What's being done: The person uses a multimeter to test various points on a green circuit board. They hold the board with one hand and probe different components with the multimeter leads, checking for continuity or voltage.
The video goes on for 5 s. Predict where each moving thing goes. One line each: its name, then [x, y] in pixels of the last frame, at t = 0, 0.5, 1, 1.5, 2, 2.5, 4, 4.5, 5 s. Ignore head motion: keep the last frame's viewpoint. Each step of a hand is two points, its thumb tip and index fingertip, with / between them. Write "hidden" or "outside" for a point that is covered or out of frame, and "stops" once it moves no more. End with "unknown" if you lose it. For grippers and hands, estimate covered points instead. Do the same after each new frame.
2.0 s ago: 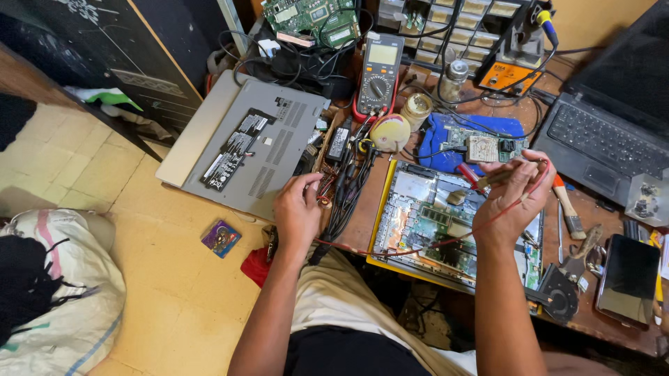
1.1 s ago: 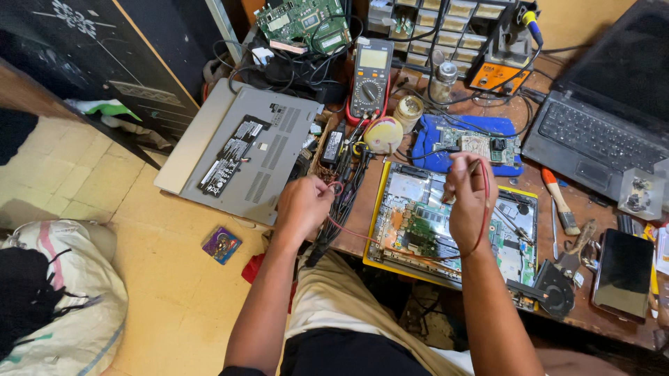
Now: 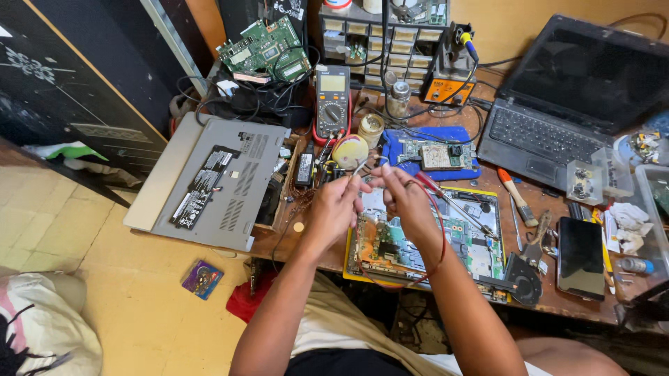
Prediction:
red-tipped multimeter probe with red lead: [383, 184] [376, 215] [421, 196] [446, 215] [454, 222] [447, 227] [441, 232] [428, 240] [425, 241]
black-tipped multimeter probe with black and white lead: [359, 169] [370, 155] [359, 175] [426, 191] [439, 204] [435, 220] [369, 209] [367, 226] [364, 225]
left hand: [362, 183]/[369, 199] [368, 154]/[382, 156] [376, 181]/[396, 180] [337, 148]/[340, 144] [349, 125]/[322, 97] [347, 125]/[322, 98] [370, 208]/[379, 207] [388, 221]/[388, 214] [385, 219]/[387, 212]
right hand: [385, 168]/[375, 177] [378, 189]/[378, 209] [422, 166]/[412, 163] [439, 215]/[433, 199] [442, 216]/[443, 207] [443, 215]/[431, 204] [440, 222]/[426, 213] [410, 231]/[412, 222] [407, 232]/[408, 222]

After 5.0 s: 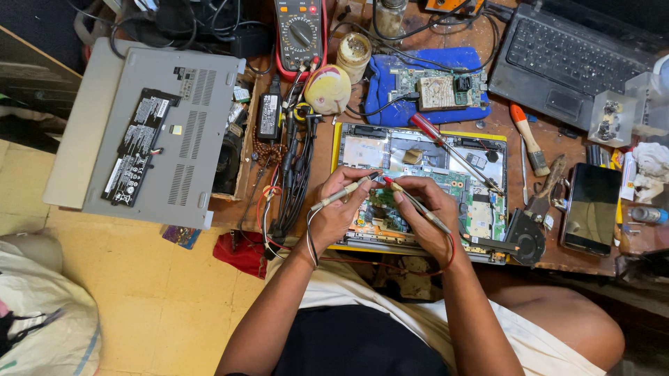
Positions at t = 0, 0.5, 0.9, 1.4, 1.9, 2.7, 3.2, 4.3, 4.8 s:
red-tipped multimeter probe with red lead: [418, 206] [416, 205] [432, 191] [418, 174] [415, 172] [415, 171] [412, 170] [406, 164] [407, 165]
black-tipped multimeter probe with black and white lead: [345, 191] [345, 193] [346, 205] [345, 218] [353, 223] [359, 223] [360, 226] stops
left hand: [370, 183]/[372, 174] [369, 184]/[372, 175] [366, 193]/[366, 180] [369, 205]/[365, 198] [371, 206]/[370, 200] [371, 208]/[373, 202] stops
right hand: [396, 196]/[398, 183] [394, 195]/[395, 183] [405, 184]/[405, 168] [393, 184]/[391, 180] [389, 184]/[389, 178] [387, 184]/[387, 179] [386, 181]/[384, 179] stops

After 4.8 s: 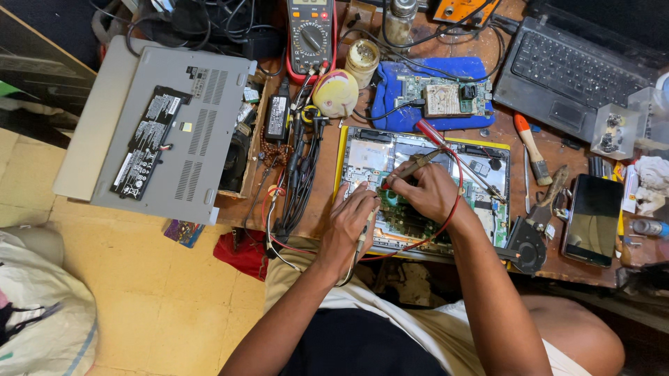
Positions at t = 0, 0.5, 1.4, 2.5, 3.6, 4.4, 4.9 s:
red-tipped multimeter probe with red lead: [412, 168] [415, 171] [431, 232] [407, 220] [405, 221] [410, 206] [407, 197]
black-tipped multimeter probe with black and white lead: [365, 231] [363, 227] [354, 221] [355, 221] [351, 220] [354, 174] [361, 184]
green laptop motherboard with heat pipe: [414, 212] [414, 212] [414, 212] [414, 212] [418, 206] [427, 211] [429, 211]
left hand: [376, 210]/[381, 206] [376, 209]/[379, 204] [376, 208]/[375, 198] [372, 206]/[371, 197] [372, 208]/[367, 192] [376, 175]/[376, 175] [385, 179]/[381, 181]
right hand: [389, 180]/[388, 182] [390, 181]/[387, 182] [401, 227]/[399, 216] [399, 220]/[398, 218] [379, 235]/[390, 215] [375, 234]/[398, 188] [375, 237]/[392, 185]

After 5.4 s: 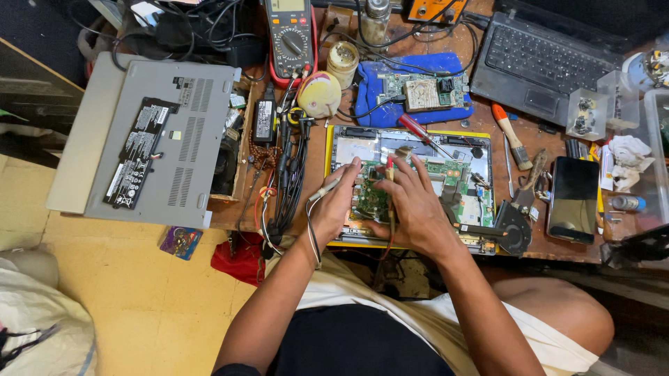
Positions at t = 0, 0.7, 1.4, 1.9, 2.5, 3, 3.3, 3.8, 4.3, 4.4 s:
red-tipped multimeter probe with red lead: [391, 194] [401, 214] [395, 223] stops
green laptop motherboard with heat pipe: [408, 190] [402, 172] stops
left hand: [350, 161]/[359, 171] [346, 153]/[359, 160] stops
right hand: [364, 222]/[376, 183] [392, 207]/[394, 191] [380, 208]/[385, 206] stops

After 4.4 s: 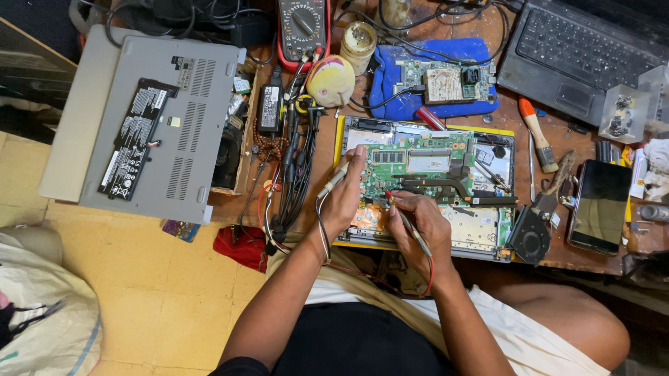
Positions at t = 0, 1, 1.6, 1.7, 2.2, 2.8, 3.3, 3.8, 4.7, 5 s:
red-tipped multimeter probe with red lead: [411, 226] [429, 232] [437, 236] [437, 227] [439, 207] [433, 192] [423, 178] [419, 177] [424, 179] [436, 195]
right hand: [391, 207]/[396, 207] [411, 211]/[414, 206] [418, 216]/[424, 204] [415, 213]/[418, 202] [412, 197]/[409, 195] [409, 190]/[407, 194] [404, 187]/[407, 189] [402, 184]/[404, 187] [405, 185]/[407, 189] [409, 189]/[403, 196]

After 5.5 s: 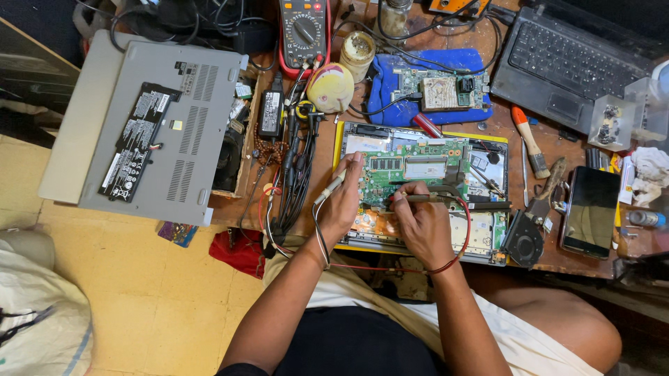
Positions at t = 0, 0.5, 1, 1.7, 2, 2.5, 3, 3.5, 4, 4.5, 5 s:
red-tipped multimeter probe with red lead: [424, 198] [423, 197] [422, 194] [419, 192] [417, 190] [418, 191] [421, 201] [405, 233] stops
right hand: [400, 195]/[398, 199] [398, 195]/[398, 198] [399, 194]/[397, 198] [396, 195]/[397, 197] [395, 193]/[396, 195] [394, 194]/[397, 197] [395, 200]/[394, 199] [382, 212]/[382, 205] stops

